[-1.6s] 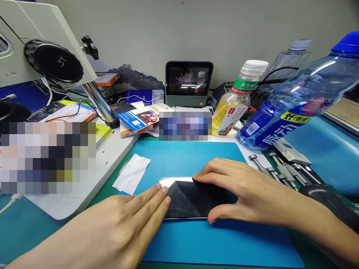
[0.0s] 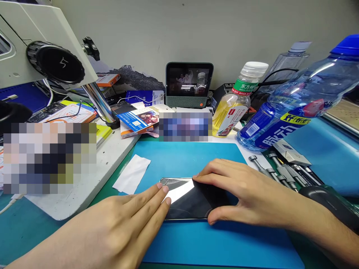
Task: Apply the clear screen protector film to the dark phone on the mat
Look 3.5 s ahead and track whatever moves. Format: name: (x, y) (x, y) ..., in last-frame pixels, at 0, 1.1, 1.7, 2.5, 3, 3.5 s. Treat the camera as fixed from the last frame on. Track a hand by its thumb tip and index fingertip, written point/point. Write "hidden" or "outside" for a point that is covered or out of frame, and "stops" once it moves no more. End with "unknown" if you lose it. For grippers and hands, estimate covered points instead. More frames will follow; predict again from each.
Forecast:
clear screen protector with black edge: (192, 198) (192, 198) (192, 195) (193, 174) (195, 170) (192, 160)
left hand: (143, 232)/(172, 206) (142, 229)/(173, 206) (138, 228)/(171, 204) (159, 177)/(183, 164) (164, 175)/(186, 156) (168, 175)/(170, 143)
right hand: (207, 226)/(193, 182) (207, 225)/(193, 181) (206, 217)/(192, 178) (227, 176)/(199, 174) (229, 167)/(199, 177) (266, 117)/(216, 132)

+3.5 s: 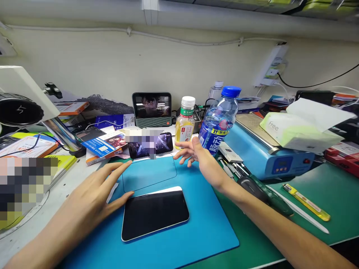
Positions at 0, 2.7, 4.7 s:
white cleaning cloth: (112, 192) (173, 207) (147, 240)
left hand: (131, 192)/(132, 161) (125, 212)/(125, 214) unknown
right hand: (192, 133)/(172, 145) (176, 266)/(177, 212) (153, 243)/(159, 236)

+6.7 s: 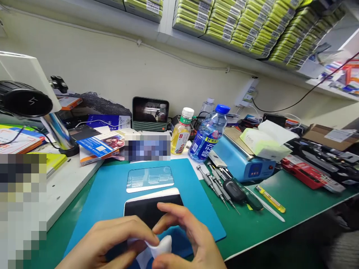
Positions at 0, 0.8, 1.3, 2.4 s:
white cleaning cloth: (158, 249) (187, 195) (182, 205) (179, 197)
left hand: (147, 238)/(158, 246) (132, 203)/(141, 204) (125, 202)/(132, 202) (115, 210)/(113, 225)
right hand: (153, 268)/(157, 209) (194, 208)/(189, 204) (187, 233)/(177, 212) (173, 239)/(171, 202)

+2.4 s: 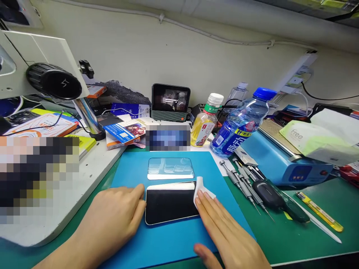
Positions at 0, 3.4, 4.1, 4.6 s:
white cleaning cloth: (202, 193) (174, 183) (169, 194) (157, 183)
right hand: (195, 236)/(193, 197) (148, 239)/(165, 194) (152, 244)/(157, 206) (124, 245)/(147, 195)

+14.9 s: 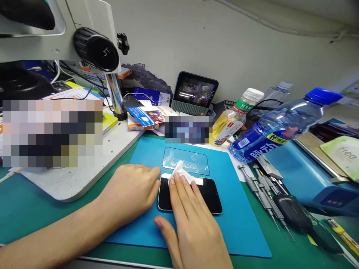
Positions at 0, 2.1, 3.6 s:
white cleaning cloth: (181, 173) (177, 225) hidden
left hand: (150, 177)/(149, 186) (168, 194)/(175, 199) (159, 162)/(167, 151)

